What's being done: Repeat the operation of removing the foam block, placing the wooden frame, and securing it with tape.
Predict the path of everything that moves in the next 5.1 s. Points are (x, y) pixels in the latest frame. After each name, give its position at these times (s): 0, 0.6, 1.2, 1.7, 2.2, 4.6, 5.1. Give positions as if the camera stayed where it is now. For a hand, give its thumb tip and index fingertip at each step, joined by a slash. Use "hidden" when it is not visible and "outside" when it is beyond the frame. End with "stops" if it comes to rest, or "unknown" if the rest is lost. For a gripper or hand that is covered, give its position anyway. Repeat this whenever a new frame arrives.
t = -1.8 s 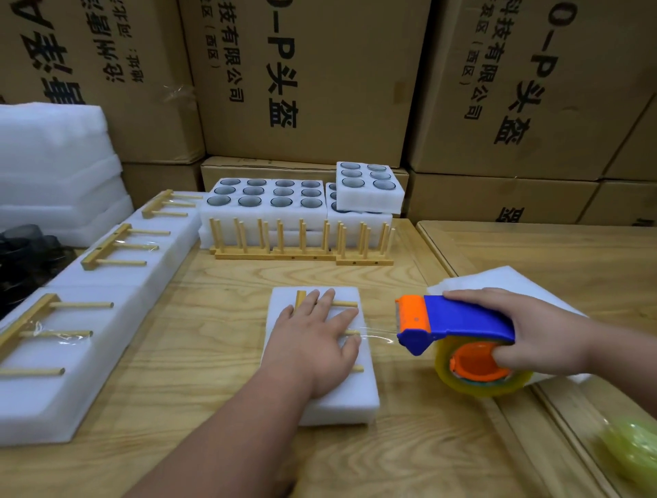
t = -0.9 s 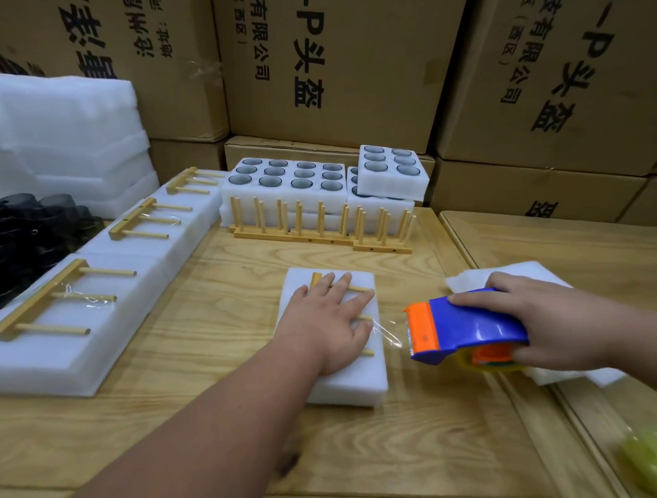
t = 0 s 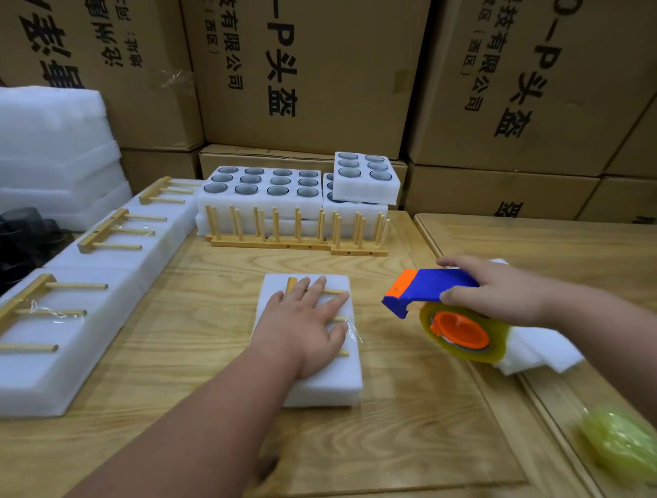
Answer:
blue and orange tape dispenser: (448, 311) (405, 315) (414, 323) stops
left hand: (342, 319)/(345, 287) (343, 320)/(344, 285) (343, 320)/(344, 286) (343, 320)/(345, 287) (281, 310)/(262, 282) unknown
right hand: (437, 296)/(433, 262) (389, 349)/(402, 301) (359, 328)/(356, 350) (359, 316)/(350, 343) (359, 334)/(365, 350) unknown

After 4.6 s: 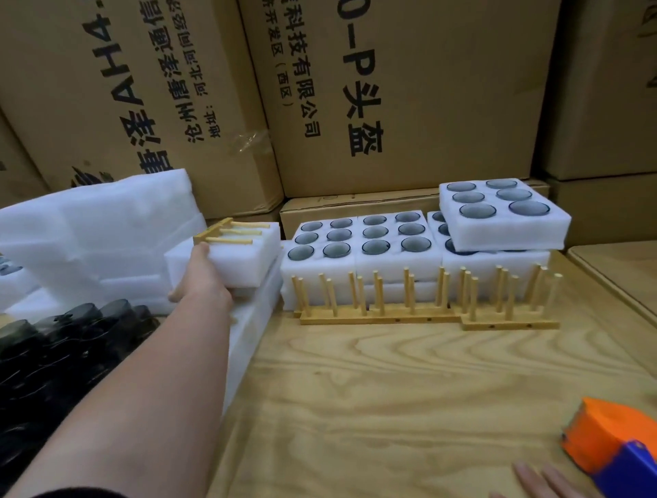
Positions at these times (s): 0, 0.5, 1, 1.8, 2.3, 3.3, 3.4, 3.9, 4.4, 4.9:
foam block holding six glass cups: (501, 214) (501, 214) (501, 214) (501, 214) (489, 213) (493, 207) (498, 203) (441, 218) outside outside

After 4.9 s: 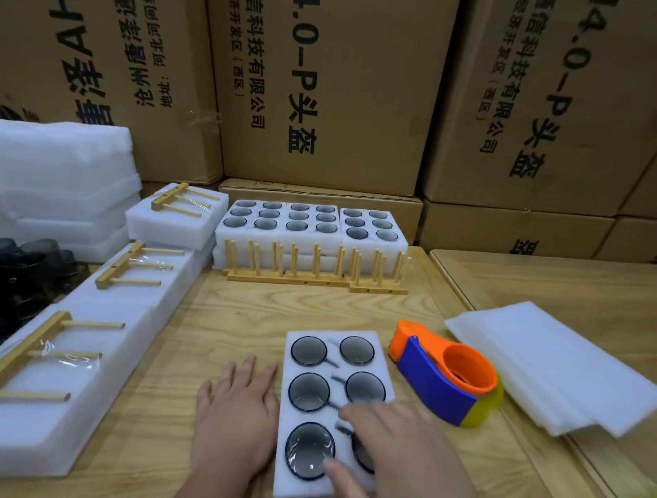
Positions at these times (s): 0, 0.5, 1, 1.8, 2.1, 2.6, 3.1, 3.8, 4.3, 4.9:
foam block holding six glass cups: (334, 409) (344, 424) stops
thin white foam sheet: (563, 363) (563, 363) (563, 363) (563, 363) (563, 363) (555, 361) (560, 348) (514, 308) (357, 414) (353, 412)
left hand: (272, 362)/(276, 333) (273, 368)/(276, 339) (274, 368)/(275, 340) (276, 359)/(278, 334) (279, 358)/(279, 332) (283, 359)/(282, 334) (280, 367)/(279, 340) (277, 383)/(275, 367) (267, 389)/(269, 389) (259, 396)/(269, 384)
right hand: (325, 474)/(337, 446) (305, 388)/(340, 327) (304, 385)/(337, 332) (326, 396)/(319, 358) (521, 311)/(516, 325) (552, 353)/(597, 329) (556, 333)/(600, 304) (545, 275)/(538, 283) (388, 384)/(388, 379) (422, 397)/(409, 387)

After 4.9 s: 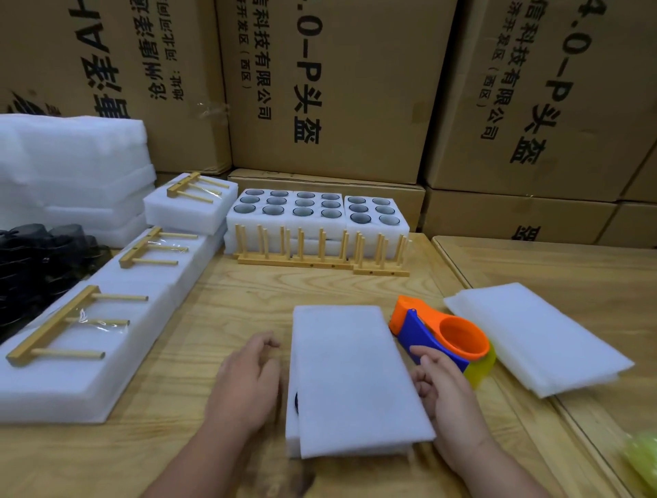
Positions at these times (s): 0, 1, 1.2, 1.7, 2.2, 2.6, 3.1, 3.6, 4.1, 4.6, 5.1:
thin white foam sheet: (355, 375) (351, 369) (351, 370) (350, 369) stops
wooden three-peg rack: (381, 260) (381, 260) (381, 260) (381, 260) (381, 260) (381, 260) (381, 260) (381, 260) (380, 258) (376, 251) (350, 302)
left hand: (269, 360)/(279, 349) (272, 396)/(289, 367) (268, 390)/(285, 368) (266, 390)/(283, 372) (276, 388)/(289, 357) (277, 386)/(291, 360) (265, 362)/(256, 330) (271, 339)/(262, 309) (259, 335)/(259, 306) (271, 336)/(262, 307) (268, 348)/(259, 319)
right hand: (418, 361)/(406, 353) (421, 366)/(394, 360) (421, 366)/(394, 359) (420, 366)/(394, 361) (416, 366)/(391, 360) (413, 369)/(391, 359) (438, 397)/(424, 395) (403, 235)/(393, 237) (395, 247)/(392, 249) (398, 240)/(387, 243) (382, 287)/(375, 287)

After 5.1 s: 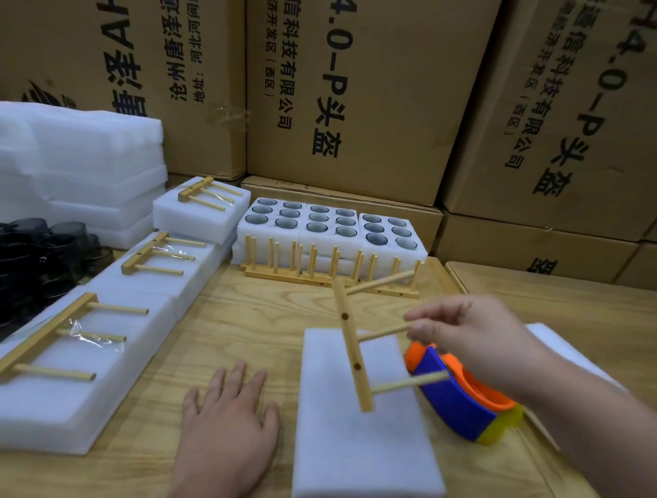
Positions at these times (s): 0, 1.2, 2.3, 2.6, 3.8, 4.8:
blue and orange tape dispenser: (465, 395) (465, 395) (450, 386) (452, 377) (521, 393) (479, 431)
wooden three-peg rack: (372, 339) (359, 388) stops
left hand: (275, 380)/(266, 344) (274, 384)/(265, 347) (273, 386)/(264, 350) (274, 387)/(265, 351) (296, 406)/(322, 398) outside/(431, 437)
right hand: (409, 326)/(403, 326) (373, 382)/(367, 381) (440, 377)/(467, 386) (432, 401)/(461, 398) (544, 418)/(492, 394) (482, 486)/(465, 446)

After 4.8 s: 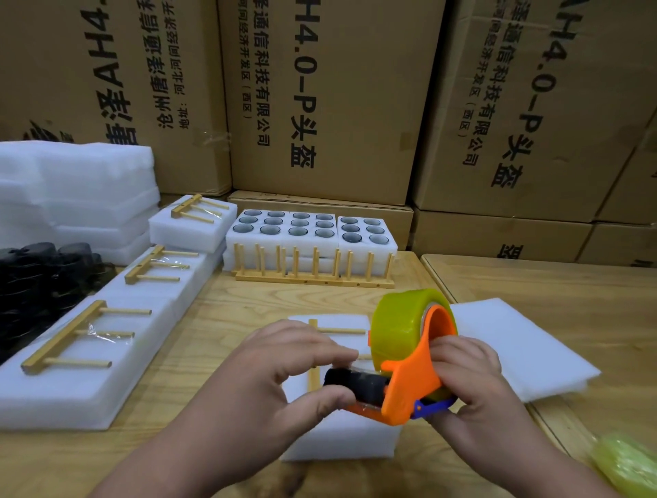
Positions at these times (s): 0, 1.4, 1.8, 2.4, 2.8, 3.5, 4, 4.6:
blue and orange tape dispenser: (402, 359) (410, 309) (398, 295) (356, 270) (329, 262) (358, 280) (390, 312) (407, 330)
left hand: (352, 393)/(358, 358) (220, 286)/(227, 294) (247, 336)/(250, 346) (266, 362)/(270, 370) (270, 368)/(276, 383) (278, 370)/(257, 367) (275, 352)/(272, 337) (388, 374)/(335, 303)
right hand: (410, 402)/(402, 379) (435, 339)/(435, 323) (433, 305)/(417, 288) (332, 233)/(376, 250) (294, 228)/(335, 237) (325, 245)/(362, 252) (359, 275)/(397, 289) (388, 291)/(425, 312)

